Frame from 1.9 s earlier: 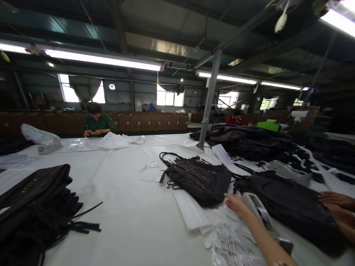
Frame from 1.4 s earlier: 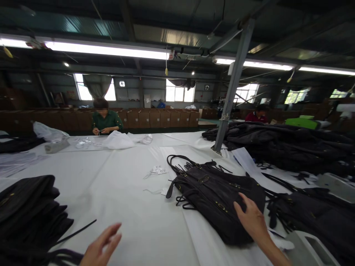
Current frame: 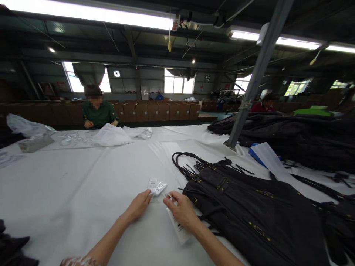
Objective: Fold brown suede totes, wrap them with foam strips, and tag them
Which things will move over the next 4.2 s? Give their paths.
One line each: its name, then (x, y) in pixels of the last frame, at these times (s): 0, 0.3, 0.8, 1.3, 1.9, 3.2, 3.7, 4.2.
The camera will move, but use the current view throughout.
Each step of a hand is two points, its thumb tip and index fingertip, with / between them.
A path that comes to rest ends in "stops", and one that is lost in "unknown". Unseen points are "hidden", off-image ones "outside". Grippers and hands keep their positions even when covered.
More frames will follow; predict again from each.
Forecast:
dark suede tote bag: (252, 211) (252, 211) (252, 211) (252, 211) (252, 211) (251, 214) (251, 213) (236, 201)
white barcode tag in clear sleeve: (157, 186) (164, 261) hidden hidden hidden hidden hidden hidden
white hang tag with string: (179, 228) outside hidden hidden hidden hidden hidden hidden
left hand: (152, 193)/(153, 197) (166, 265)/outside unknown
right hand: (165, 198)/(167, 202) outside/(156, 248) unknown

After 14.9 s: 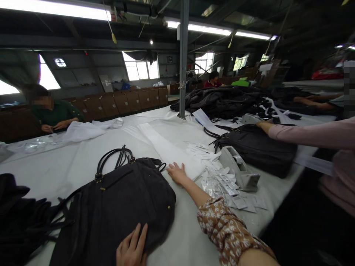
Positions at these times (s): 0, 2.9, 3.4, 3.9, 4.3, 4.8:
dark suede tote bag: (119, 211) (120, 222) (114, 220) (120, 220) (110, 229) (105, 227)
left hand: (135, 249)/(145, 227) outside outside/(54, 263) outside outside outside
right hand: (168, 172)/(164, 168) (167, 212)/(170, 185) (155, 196)/(158, 176) (179, 197)/(178, 189) (155, 218)/(155, 206) (144, 200)/(151, 198)

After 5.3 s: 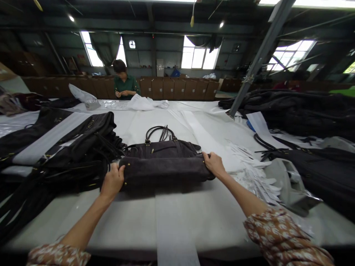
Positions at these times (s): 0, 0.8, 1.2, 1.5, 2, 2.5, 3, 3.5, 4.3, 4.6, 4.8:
dark suede tote bag: (164, 164) (165, 166) (164, 165) (165, 165) (164, 163) (162, 167) (165, 164) (182, 161) stops
left hand: (123, 167)/(120, 169) (122, 175)/(119, 176) (145, 184)/(141, 162) (147, 180)/(144, 174) (138, 178)/(136, 168) (130, 183)/(123, 181) (163, 191)/(167, 166) (195, 152)/(193, 151) (193, 148)/(193, 145) (191, 143)/(190, 144) (191, 142)/(189, 143)
right hand: (204, 152)/(207, 158) (174, 178)/(174, 163) (173, 171)/(177, 167) (182, 183)/(181, 167) (183, 173)/(184, 166) (183, 174)/(185, 168) (212, 152)/(208, 152) (201, 155)/(197, 155) (188, 159)/(187, 152) (190, 160)/(188, 153) (200, 163)/(194, 157)

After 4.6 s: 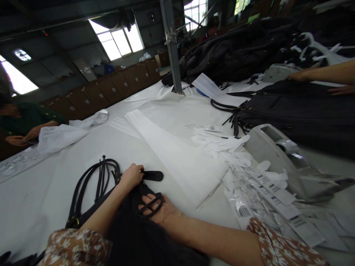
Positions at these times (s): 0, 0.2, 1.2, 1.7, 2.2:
dark suede tote bag: (136, 233) (135, 235) (135, 238) (138, 242) (138, 245)
left hand: (143, 172)/(143, 172) (142, 170)/(141, 170) (144, 177)/(146, 178) (147, 171)/(145, 180) (153, 173)/(146, 180)
right hand: (145, 222)/(137, 208) (162, 221)/(148, 214) (152, 164)/(143, 175) unknown

